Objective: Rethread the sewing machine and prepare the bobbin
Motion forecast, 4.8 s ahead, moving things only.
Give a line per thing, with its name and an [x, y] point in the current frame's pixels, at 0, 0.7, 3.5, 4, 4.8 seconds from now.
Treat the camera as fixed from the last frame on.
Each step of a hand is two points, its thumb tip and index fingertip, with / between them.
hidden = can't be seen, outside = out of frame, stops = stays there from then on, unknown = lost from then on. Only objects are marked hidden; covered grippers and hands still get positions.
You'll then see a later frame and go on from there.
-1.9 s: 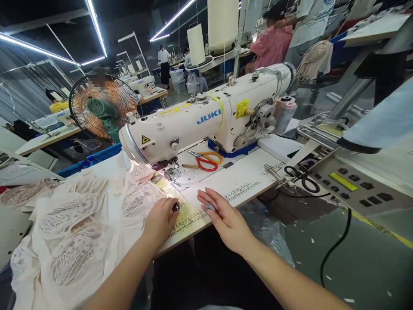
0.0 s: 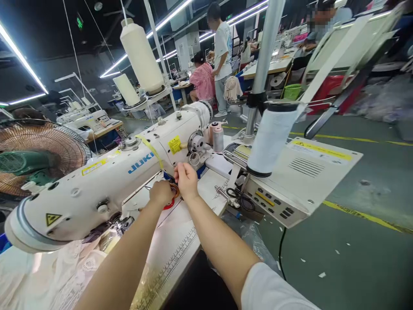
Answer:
left hand: [173, 192]/[171, 192] [92, 238]/[90, 219] unknown
right hand: [179, 163]/[175, 173] [155, 144]/[152, 147] [171, 205]/[172, 195] unknown

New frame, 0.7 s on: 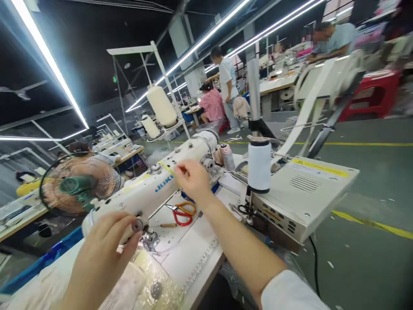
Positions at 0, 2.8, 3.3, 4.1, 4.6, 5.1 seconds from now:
right hand: [175, 170]/[173, 172] [188, 220]/[189, 211] unknown

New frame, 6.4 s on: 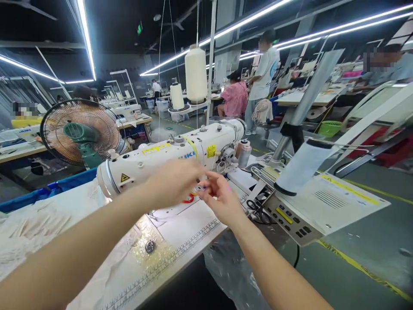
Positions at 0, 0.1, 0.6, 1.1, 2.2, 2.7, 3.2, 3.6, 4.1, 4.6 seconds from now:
left hand: [195, 180]/[207, 176] [195, 200]/[209, 191] [165, 141]/[171, 146] [167, 144]/[170, 149] [161, 146]/[165, 149] stops
right hand: [200, 193]/[205, 176] [192, 194]/[195, 173] [184, 135]/[189, 141] [187, 137]/[191, 139] [182, 135]/[184, 139] [177, 135]/[178, 137] [182, 139]/[184, 141] [183, 136]/[184, 139] [176, 135]/[178, 138] [185, 136]/[186, 140]

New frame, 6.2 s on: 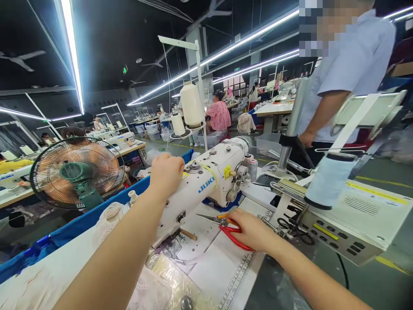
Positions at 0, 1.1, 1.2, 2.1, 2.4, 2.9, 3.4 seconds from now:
red and orange scissors: [230, 229] [208, 223] [207, 222] [210, 221] stops
metal bobbin case: [187, 303] [187, 303] [187, 303] [187, 303] [187, 303] outside outside
left hand: [180, 165]/[181, 169] [180, 156]/[181, 158] [190, 183]/[194, 184] outside outside [191, 307]/[192, 287] outside

